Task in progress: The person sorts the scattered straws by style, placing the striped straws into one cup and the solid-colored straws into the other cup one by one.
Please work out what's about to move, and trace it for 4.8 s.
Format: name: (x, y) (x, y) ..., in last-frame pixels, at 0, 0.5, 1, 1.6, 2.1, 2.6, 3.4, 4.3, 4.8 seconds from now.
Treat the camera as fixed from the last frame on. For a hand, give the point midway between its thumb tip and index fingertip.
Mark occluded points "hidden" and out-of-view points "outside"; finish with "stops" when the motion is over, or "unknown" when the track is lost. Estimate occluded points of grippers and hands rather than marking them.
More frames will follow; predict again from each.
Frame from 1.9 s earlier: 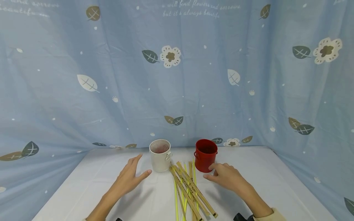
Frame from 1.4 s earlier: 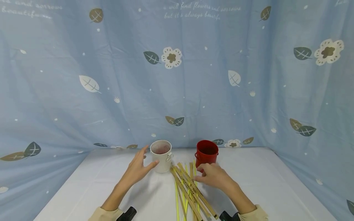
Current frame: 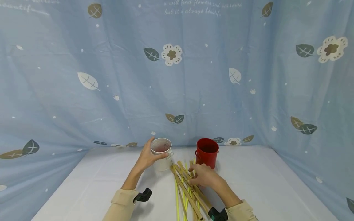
brown paper-wrapped straw: (197, 188) (197, 187) (197, 183) (196, 177) (193, 170) (186, 154) (175, 127) (169, 121) (167, 130)
right hand: (187, 180) (189, 181) (190, 176) (190, 169) (188, 162) (183, 146) (173, 122) (167, 119) (165, 128)

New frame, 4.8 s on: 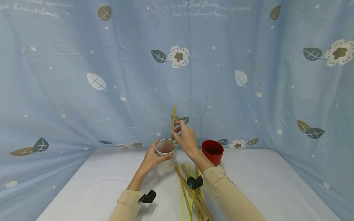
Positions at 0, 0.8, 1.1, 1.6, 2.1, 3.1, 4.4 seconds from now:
brown paper-wrapped straw: (173, 131) (170, 139) (170, 139) (167, 141) stops
right hand: (171, 129) (168, 138) (168, 138) (169, 138) (179, 151) (189, 166) (187, 181)

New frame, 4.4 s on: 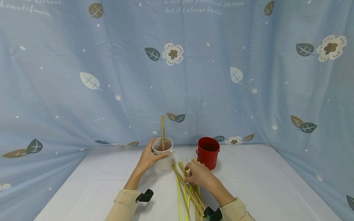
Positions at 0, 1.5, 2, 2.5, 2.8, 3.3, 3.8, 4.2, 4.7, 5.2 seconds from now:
brown paper-wrapped straw: (193, 188) (194, 188) (194, 185) (193, 183) (193, 180) (191, 175) (189, 165) (187, 157) (185, 147) (181, 135)
right hand: (183, 178) (186, 178) (186, 176) (186, 174) (186, 171) (186, 164) (186, 155) (185, 147) (183, 141) (179, 130)

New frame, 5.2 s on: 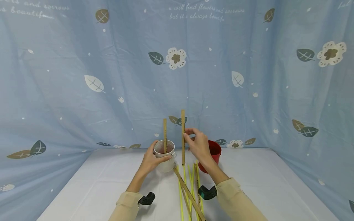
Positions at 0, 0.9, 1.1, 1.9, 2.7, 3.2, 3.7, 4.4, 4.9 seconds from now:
brown paper-wrapped straw: (183, 138) (178, 125) (177, 127) (173, 139) (171, 141) stops
right hand: (182, 133) (177, 122) (176, 124) (171, 138) (170, 141) (170, 142) (169, 141) (170, 142) (176, 149)

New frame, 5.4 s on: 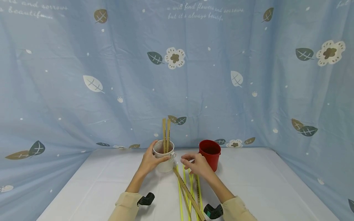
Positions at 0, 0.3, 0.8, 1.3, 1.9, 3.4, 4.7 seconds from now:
brown paper-wrapped straw: (184, 195) (184, 195) (184, 195) (184, 195) (185, 194) (187, 187) (190, 181)
right hand: (180, 161) (179, 167) (178, 175) (176, 182) (177, 184) (180, 180) (184, 174)

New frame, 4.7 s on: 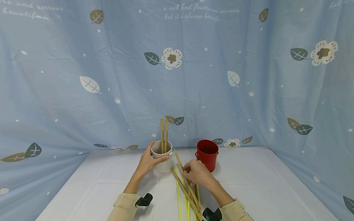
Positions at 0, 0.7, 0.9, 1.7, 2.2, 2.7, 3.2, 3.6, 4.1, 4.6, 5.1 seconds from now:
brown paper-wrapped straw: (188, 181) (187, 177) (188, 174) (186, 164) (185, 155) (183, 140) (178, 130) (175, 123) (174, 124) (172, 134) (169, 141)
right hand: (181, 174) (182, 172) (183, 169) (181, 158) (182, 148) (181, 140) (176, 130) (173, 124) (172, 125) (169, 136) (167, 141)

